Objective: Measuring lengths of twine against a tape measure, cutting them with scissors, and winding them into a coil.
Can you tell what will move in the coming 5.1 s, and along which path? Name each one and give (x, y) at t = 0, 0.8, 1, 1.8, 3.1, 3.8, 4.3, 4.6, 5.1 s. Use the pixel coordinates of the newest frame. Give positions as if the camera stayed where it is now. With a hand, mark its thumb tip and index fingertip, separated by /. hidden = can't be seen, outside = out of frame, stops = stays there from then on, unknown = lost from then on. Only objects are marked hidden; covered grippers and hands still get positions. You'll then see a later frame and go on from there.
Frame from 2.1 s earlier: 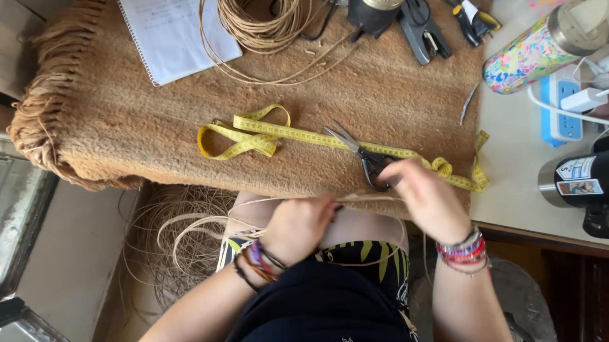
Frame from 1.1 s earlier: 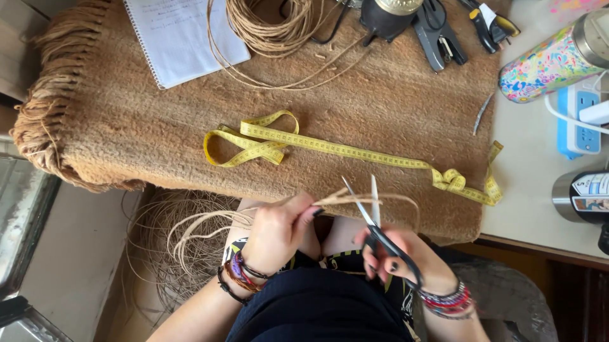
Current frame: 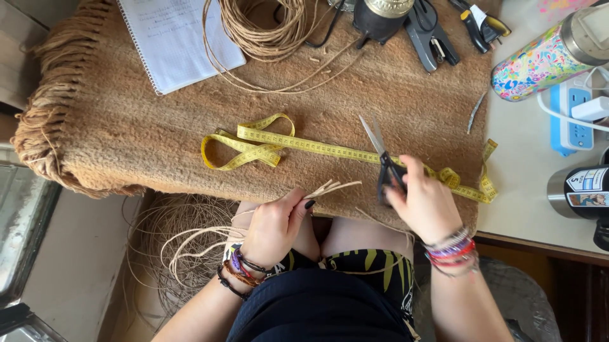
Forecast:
bundle of twine strands: (300, 199) (327, 206) (328, 209) (337, 213) (338, 211) (362, 218) (388, 179) (349, 227) (348, 222)
left hand: (305, 203)/(307, 207) (329, 207)/(335, 212) (332, 208)/(340, 215) (336, 218)/(343, 235) (314, 223)/(320, 211) (344, 258)/(343, 252) (342, 231)/(340, 220) (335, 224)/(333, 219) (323, 226)/(328, 215)
right hand: (394, 187)/(401, 159) (355, 221)/(348, 177) (347, 229)/(343, 186) (355, 214)/(353, 207) (373, 216)/(369, 210) (383, 202)/(378, 210) (447, 209)/(414, 194) (372, 230)/(340, 223) (367, 231)/(343, 241)

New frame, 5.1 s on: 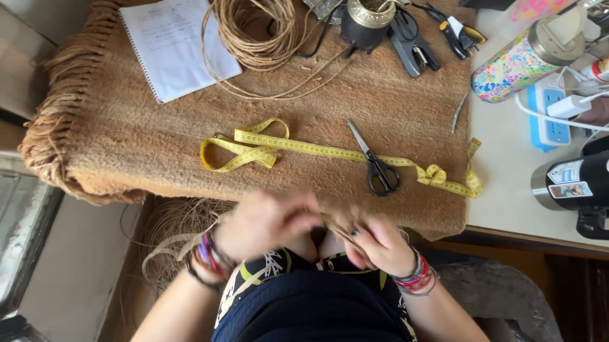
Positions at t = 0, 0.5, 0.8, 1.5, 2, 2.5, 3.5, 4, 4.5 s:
bundle of twine strands: (341, 220) (361, 209) (412, 168) (375, 192) (386, 187) (393, 181) (413, 183) (420, 178) (425, 179)
left hand: (317, 225)/(321, 215) (332, 213)/(329, 206) (341, 246)/(345, 237) (328, 237)/(335, 222) (339, 239)/(350, 222) (351, 259)/(344, 248) (346, 267)/(354, 261) (346, 267)/(351, 256) (339, 252)/(338, 249)
right hand: (359, 228)/(337, 240) (371, 214)/(362, 240) (393, 196)/(397, 160) (364, 236)/(355, 194) (363, 215)/(355, 202) (367, 206)/(355, 196) (366, 208)/(380, 189) (398, 202)/(391, 191) (385, 191)/(383, 187)

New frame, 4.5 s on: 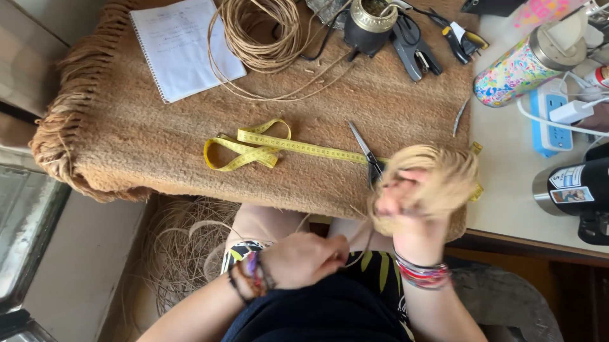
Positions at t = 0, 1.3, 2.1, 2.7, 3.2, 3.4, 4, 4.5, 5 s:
bundle of twine strands: (426, 185) (352, 243) (348, 247) (328, 236) (332, 226) (337, 219) (339, 209) (317, 212) (270, 190)
left hand: (339, 257)/(338, 253) (312, 198)/(311, 197) (362, 243)/(348, 227) (336, 194)/(346, 194) (327, 201)/(338, 197) (305, 178)/(325, 184) (334, 222)/(328, 199) (315, 210)/(310, 203) (266, 198)/(264, 197)
right hand: (386, 197)/(385, 192) (367, 237)/(351, 257) (353, 273)/(349, 265) (344, 246)/(340, 219) (349, 221)/(349, 193) (349, 214)/(349, 192) (340, 199)/(342, 188) (327, 200)/(336, 170) (281, 190)/(274, 145)

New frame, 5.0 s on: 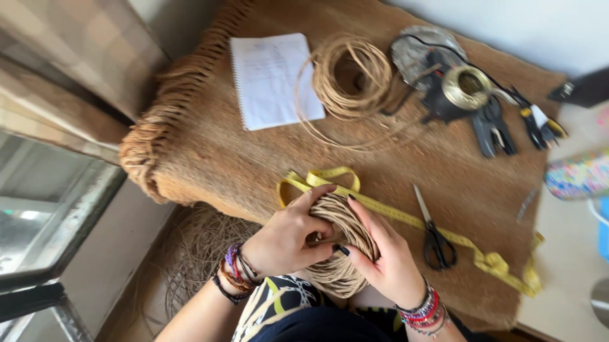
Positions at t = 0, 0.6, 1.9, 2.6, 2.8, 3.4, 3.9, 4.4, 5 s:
black-handled scissors: (431, 230) (431, 230) (431, 230) (438, 215) (433, 196) (430, 206) (430, 206) (426, 190) (430, 190)
yellow tape measure: (385, 210) (385, 210) (385, 210) (385, 210) (385, 210) (385, 210) (383, 202) (382, 204) (398, 290)
bundle of twine strands: (338, 244) (294, 182) (260, 95) stops
single long twine strand: hidden hidden hidden (426, 294) (426, 294) (400, 282) (427, 241) (424, 178) (437, 259)
left hand: (333, 251)/(329, 248) (291, 178)/(290, 177) (358, 251)/(368, 242) (382, 276)/(393, 265) (389, 273)/(402, 263) (384, 272)/(398, 265) (350, 198)/(360, 190) (347, 192)/(348, 187) (360, 279)/(350, 281)
right hand: (349, 247)/(352, 202) (317, 181)/(318, 141) (402, 274)/(406, 244) (448, 235)/(445, 212) (444, 216)/(438, 195) (402, 293)/(407, 288) (431, 254)/(429, 248) (420, 199)/(429, 189) (445, 279)/(433, 271)

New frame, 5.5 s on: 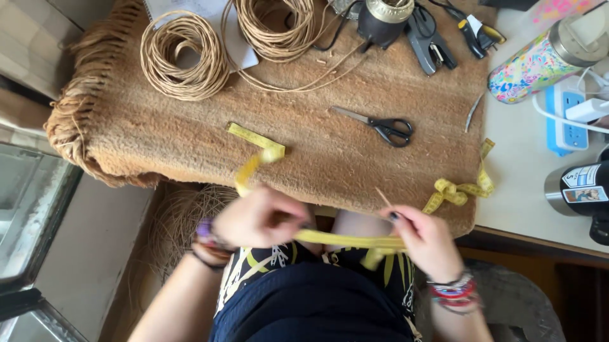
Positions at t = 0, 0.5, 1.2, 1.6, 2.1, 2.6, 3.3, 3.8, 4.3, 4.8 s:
yellow tape measure: (347, 240) (359, 240) (364, 211) (357, 225) (341, 215) (344, 186) (369, 220) (355, 172) (386, 205) (367, 176)
single long twine strand: (385, 199) (390, 218) (414, 183) (347, 202) (339, 192) (334, 173) (285, 180) (339, 158) (277, 112) (216, 116)
left hand: (304, 225)/(308, 232) (324, 235)/(332, 235) (302, 193)/(300, 195) (325, 192)/(330, 189) (336, 196)/(339, 191) (270, 135)/(273, 135) (369, 206)/(365, 200) (262, 127)/(262, 129) (379, 196)/(376, 194) (292, 146)/(293, 148)
right hand: (396, 221)/(380, 215) (399, 220)/(386, 213) (420, 205)/(407, 193) (381, 208)/(380, 205) (354, 213)/(359, 213) (396, 218)/(384, 212) (382, 210)/(373, 211) (446, 217)/(437, 217) (396, 206)/(387, 208) (435, 208)/(427, 204)

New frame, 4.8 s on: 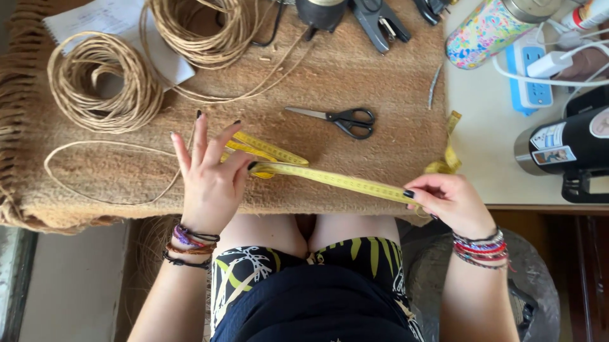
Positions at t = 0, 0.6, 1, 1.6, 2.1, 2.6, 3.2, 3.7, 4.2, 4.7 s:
yellow tape measure: (333, 180) (369, 194) (362, 180) (359, 175) (356, 172) (325, 169) stops
single long twine strand: (152, 149) (196, 120) (169, 125) (175, 132) (174, 134) (195, 94) (191, 171) (326, 278) (329, 203) (331, 217)
left hand: (249, 161)/(250, 163) (362, 189)/(357, 183) (324, 173)/(317, 173) (308, 163)/(302, 166) (302, 160)/(296, 163) (358, 183)/(364, 163) (336, 217)/(348, 219) (328, 216)/(336, 211) (204, 176)/(188, 148) (247, 220)/(249, 224)
right hand: (412, 193)/(403, 190) (379, 189)/(372, 184) (401, 184)/(395, 174) (409, 183)/(402, 176) (409, 179)/(403, 172) (389, 182)/(381, 175) (353, 215)/(343, 221) (344, 226)/(336, 237) (384, 223)/(376, 225) (421, 226)/(409, 229)

